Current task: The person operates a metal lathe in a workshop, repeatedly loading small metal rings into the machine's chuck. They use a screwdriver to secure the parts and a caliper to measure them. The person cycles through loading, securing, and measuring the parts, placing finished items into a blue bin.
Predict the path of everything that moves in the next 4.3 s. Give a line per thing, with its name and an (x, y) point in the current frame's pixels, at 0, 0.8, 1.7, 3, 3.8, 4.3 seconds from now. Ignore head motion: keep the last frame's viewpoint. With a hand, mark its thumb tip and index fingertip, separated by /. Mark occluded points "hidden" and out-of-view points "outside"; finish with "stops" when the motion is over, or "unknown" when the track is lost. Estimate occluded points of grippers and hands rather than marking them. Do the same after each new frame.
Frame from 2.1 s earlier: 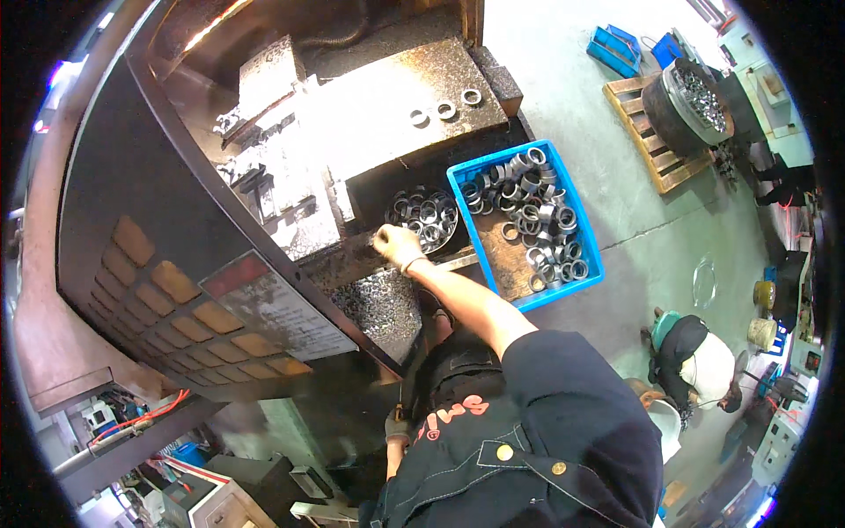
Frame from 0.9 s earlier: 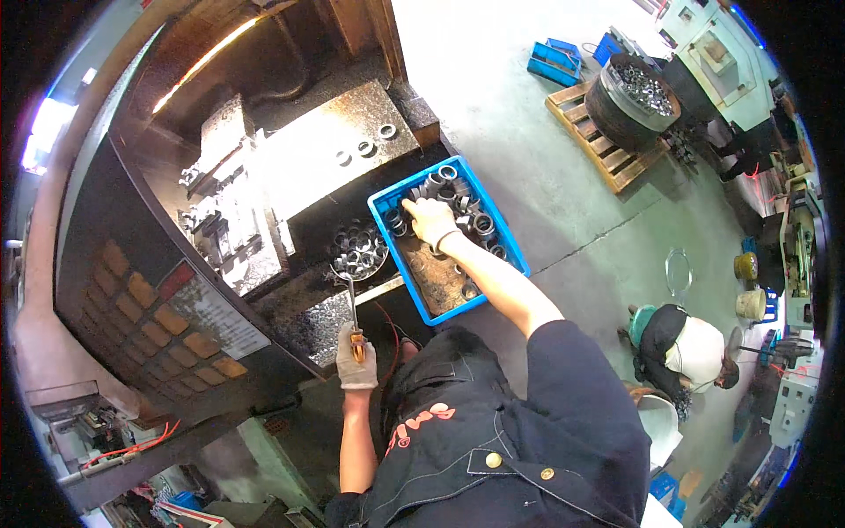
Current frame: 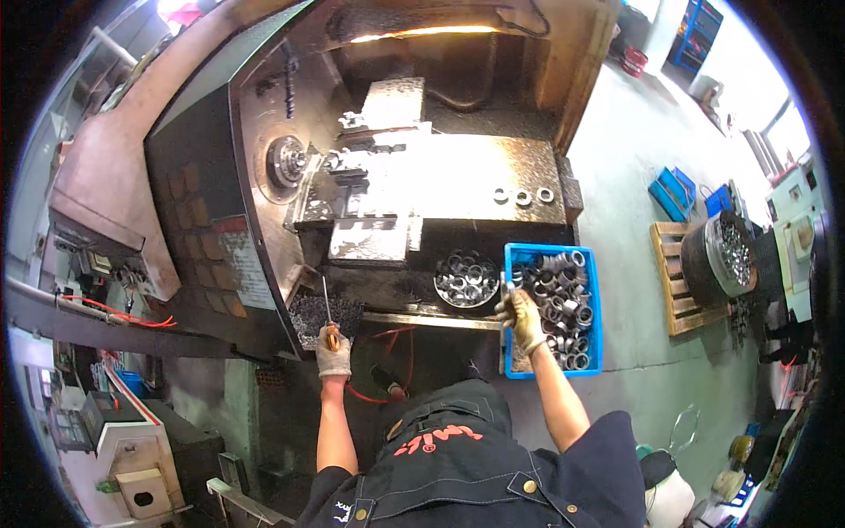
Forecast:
orange-handled screwdriver: (329, 317) (285, 316) (291, 233) (298, 216) (293, 195) (301, 219)
dark sliding lathe door with amber grid window: (211, 231) (180, 210) (167, 177) stops
small metal ring: (510, 289) (411, 334) (315, 162) (317, 164) (316, 171) (317, 171)
small metal ring: (298, 161) (298, 161) (298, 161) (298, 161) (298, 161) (314, 176)
left hand: (344, 334)/(339, 326) (294, 331)/(289, 322) (296, 256)/(292, 256) (298, 235)/(295, 234) (287, 218)/(282, 218) (295, 238)/(291, 239)
right hand: (517, 291)/(508, 297) (408, 336)/(407, 337) (310, 158)/(318, 161) (320, 154)/(316, 157) (314, 166)/(312, 167) (317, 164)/(315, 167)

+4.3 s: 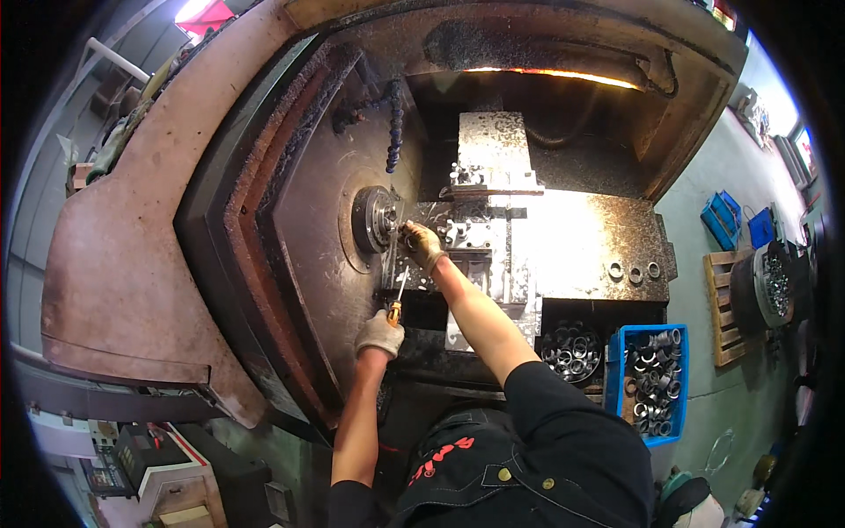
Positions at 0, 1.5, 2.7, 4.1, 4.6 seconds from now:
orange-handled screwdriver: (399, 297) (387, 266) (246, 469) (232, 408) (245, 396)
dark sliding lathe door with amber grid window: (214, 264) (214, 264) (214, 264) (214, 264) (245, 345)
small metal ring: (407, 230) (404, 228) (394, 214) (380, 224) (380, 224)
small metal ring: (409, 242) hidden hidden (377, 367) hidden
left hand: (395, 322)/(387, 321) (388, 298)/(383, 293) (266, 467)/(251, 455) (243, 419)/(227, 404) (254, 418)/(240, 399)
right hand: (407, 221)/(404, 225) (405, 229)/(404, 228) (401, 212)/(403, 205) (373, 361)/(361, 354) (346, 441)/(340, 417)

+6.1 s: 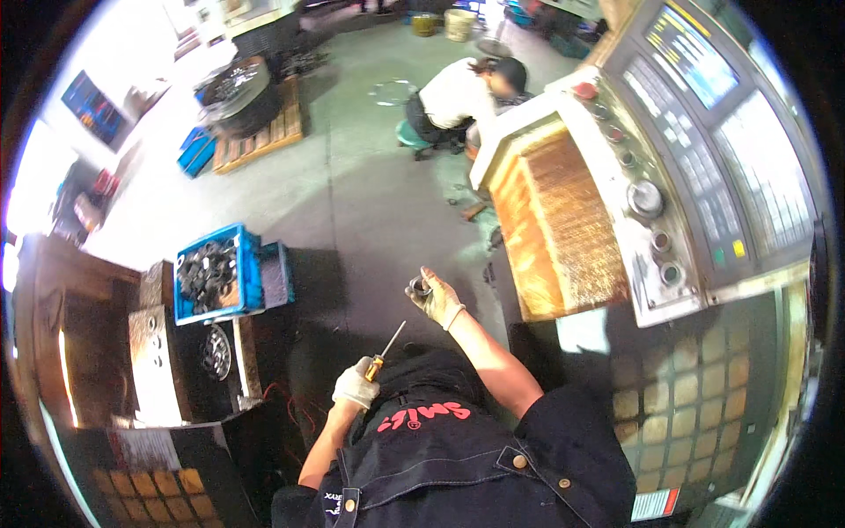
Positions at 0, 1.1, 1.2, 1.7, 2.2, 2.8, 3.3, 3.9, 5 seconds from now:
orange-handled screwdriver: (384, 352) (419, 428) (426, 438) (463, 483) (471, 480) (476, 392) (370, 340) (442, 335) (444, 343)
gray sliding lathe door with grid window and black handle: (687, 403) (687, 403) (687, 403) (687, 403) (687, 403) (675, 396) (668, 406) (688, 401) (673, 307)
small metal ring: (419, 288) (464, 425) (460, 432) (494, 490) hidden hidden hidden (581, 484) (608, 429)
left hand: (374, 380)/(373, 365) (393, 427)/(404, 419) (399, 436)/(410, 427) (437, 483)/(453, 471) (448, 483)/(462, 472) (458, 402)/(466, 391) (378, 348)/(386, 340) (425, 349)/(432, 343) (430, 352)/(436, 345)
right hand: (424, 270)/(424, 280) (470, 416)/(465, 417) (472, 419)/(467, 420) (502, 487)/(505, 480) (572, 519)/(574, 512) (580, 509)/(587, 497) (578, 513)/(584, 503) (587, 483)/(581, 474) (621, 380)/(627, 377)

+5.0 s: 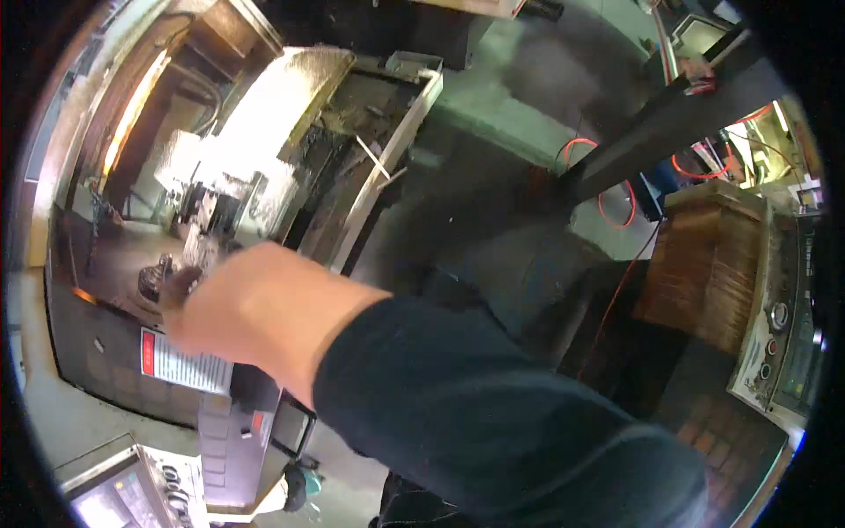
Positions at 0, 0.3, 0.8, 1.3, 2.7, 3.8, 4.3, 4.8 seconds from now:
orange-handled screwdriver: (380, 393) (381, 392) (389, 397) (360, 368) (182, 238) (206, 312) (193, 284) (208, 287)
gray sliding lathe door with grid window and black handle: (158, 370) (140, 357) (129, 382) (90, 377) stops
small metal ring: (245, 294) (230, 310) (265, 355) (261, 272) (266, 230) (181, 282) (176, 241) (161, 246)
left hand: (394, 406)/(386, 404) (401, 402)/(393, 401) (408, 402)/(399, 403) (381, 371)/(370, 374) (198, 252)/(200, 252) (214, 294)/(213, 299) (204, 288)/(207, 297) (222, 294)/(219, 299)
right hand: (229, 318)/(223, 308) (243, 329)/(251, 323) (279, 354)/(278, 353) (291, 286)/(295, 288) (296, 243)/(301, 248) (189, 258)/(194, 263) (187, 255)/(189, 255) (176, 256)/(175, 249)

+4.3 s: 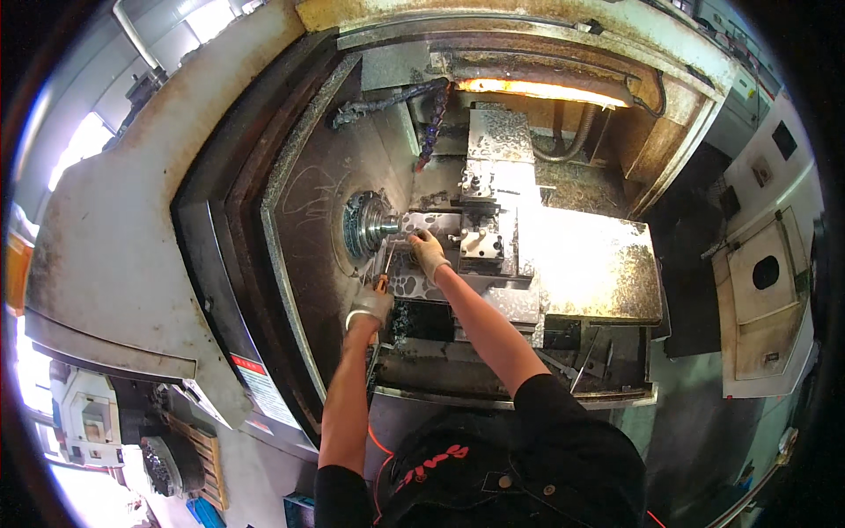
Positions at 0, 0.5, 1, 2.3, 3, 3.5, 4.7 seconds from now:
orange-handled screwdriver: (384, 273) (389, 296) (383, 375) (215, 421) (227, 411) (257, 456) (383, 495)
gray sliding lathe door with grid window and black handle: (218, 290) (218, 290) (218, 290) (218, 290) (235, 352) (252, 375) (339, 450)
small metal ring: (421, 234) (409, 221) (389, 227) (393, 224) (381, 245) (381, 245) hidden
small metal ring: (393, 226) hidden hidden hidden (340, 425) (362, 453) (384, 525)
left hand: (387, 296)/(377, 293) (390, 324)/(382, 313) (393, 389)/(382, 381) (217, 438)/(187, 395) (232, 431)/(227, 412) (279, 465)/(267, 458) (398, 507)/(385, 501)
right hand: (408, 235)/(408, 233) (402, 227)/(408, 214) (393, 232)/(400, 210) (399, 232)/(405, 208) (342, 436)/(334, 410) (345, 450)/(341, 435) (381, 517)/(374, 509)

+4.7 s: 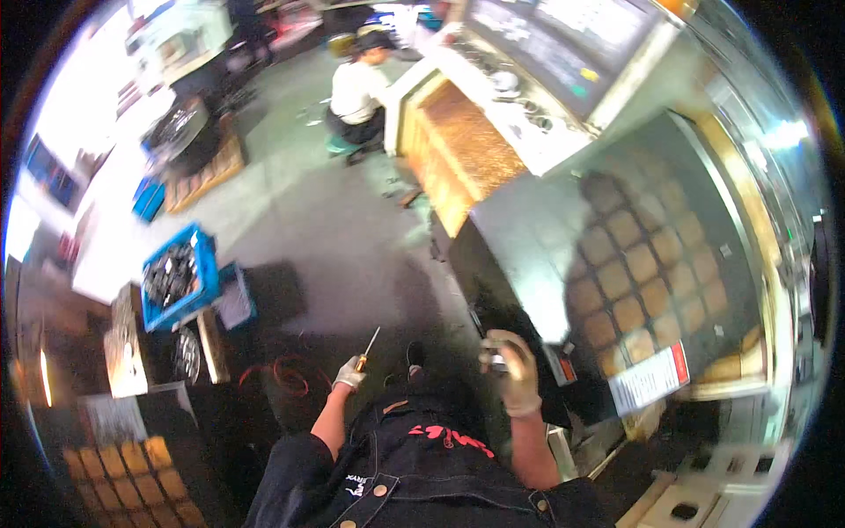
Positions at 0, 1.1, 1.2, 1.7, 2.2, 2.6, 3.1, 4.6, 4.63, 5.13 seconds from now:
orange-handled screwdriver: (367, 351) (316, 423) (317, 424) (327, 429) (352, 419) (338, 407) (333, 385) (207, 369) (206, 368) (223, 409)
small metal ring: (495, 359) (291, 310) (273, 327) (201, 345) (188, 353) (187, 353) hidden hidden hidden hidden
small metal ring: hidden hidden hidden hidden hidden hidden hidden (185, 280) (186, 279) (165, 312)
left hand: (366, 373)/(360, 357) (330, 429)/(322, 431) (332, 426)/(327, 430) (335, 423)/(338, 428) (355, 413)/(351, 418) (339, 396)/(338, 404) (336, 367)/(339, 377) (221, 361)/(210, 364) (221, 362)/(210, 364) (231, 397)/(224, 402)
right hand: (510, 349)/(501, 339) (281, 300)/(282, 308) (260, 319)/(265, 326) (205, 350)/(201, 346) (189, 349)/(188, 350) (187, 352)/(190, 351) (186, 357)/(190, 355) (184, 280)/(181, 279) (186, 279)/(183, 278) (164, 305)/(165, 310)

